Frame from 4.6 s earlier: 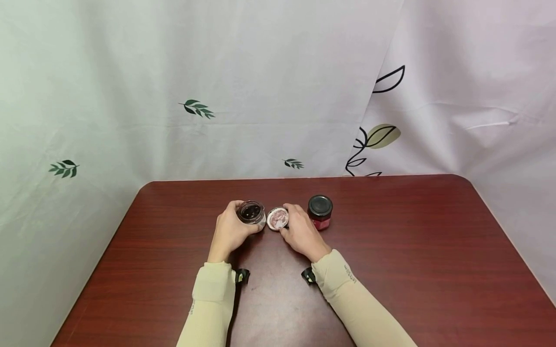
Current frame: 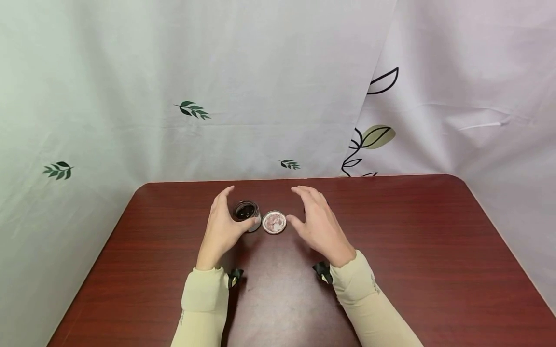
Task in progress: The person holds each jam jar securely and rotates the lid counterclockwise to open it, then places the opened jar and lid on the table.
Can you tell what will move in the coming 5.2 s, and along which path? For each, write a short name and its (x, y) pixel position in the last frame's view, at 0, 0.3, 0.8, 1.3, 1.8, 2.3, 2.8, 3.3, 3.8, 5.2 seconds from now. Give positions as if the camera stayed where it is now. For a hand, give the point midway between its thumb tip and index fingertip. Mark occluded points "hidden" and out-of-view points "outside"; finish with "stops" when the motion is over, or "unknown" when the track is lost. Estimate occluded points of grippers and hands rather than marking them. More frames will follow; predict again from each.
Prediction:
left hand: (239, 203) (242, 203) (251, 205) (263, 206) (280, 206) (293, 207) (299, 210) (305, 212) (310, 214) (310, 215)
right hand: (287, 204) (294, 202) (302, 202) (309, 202) stops

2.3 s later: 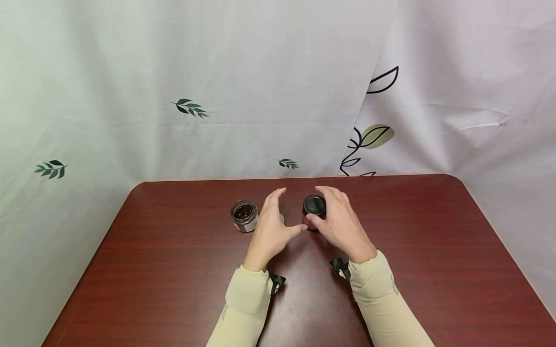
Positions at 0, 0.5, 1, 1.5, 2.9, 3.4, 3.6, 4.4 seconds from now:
jam jar with red label: (310, 217) (310, 217) (310, 217) (308, 215) (306, 215) (305, 214) (305, 213) (301, 208)
left hand: (291, 207) (297, 210) (303, 212) (308, 214) (309, 215) (310, 215) (310, 213) (308, 208)

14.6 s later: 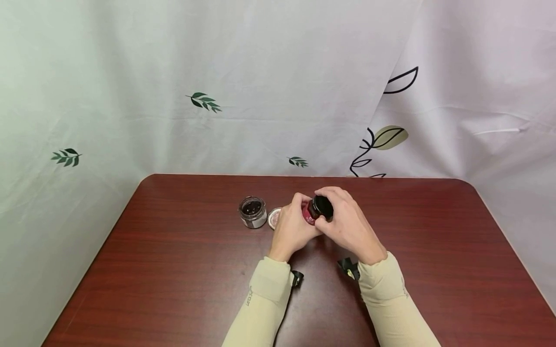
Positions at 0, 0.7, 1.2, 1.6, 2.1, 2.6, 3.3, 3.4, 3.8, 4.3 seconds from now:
black lid with white underside: hidden (323, 206) (324, 205) (325, 205) (325, 204) (326, 204) (330, 202) (330, 202) (333, 202) (336, 201)

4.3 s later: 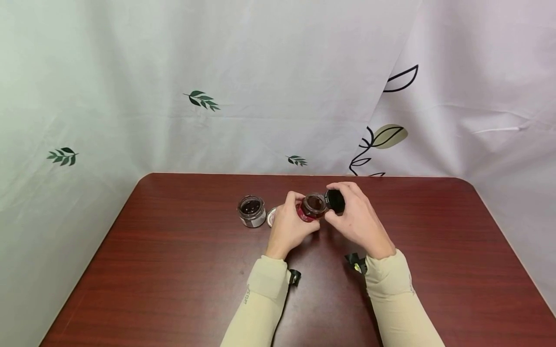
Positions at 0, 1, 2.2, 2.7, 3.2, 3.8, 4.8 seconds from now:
black lid with white underside: (335, 200) (337, 200) (336, 201) (336, 202) (336, 203) (332, 206) (330, 211)

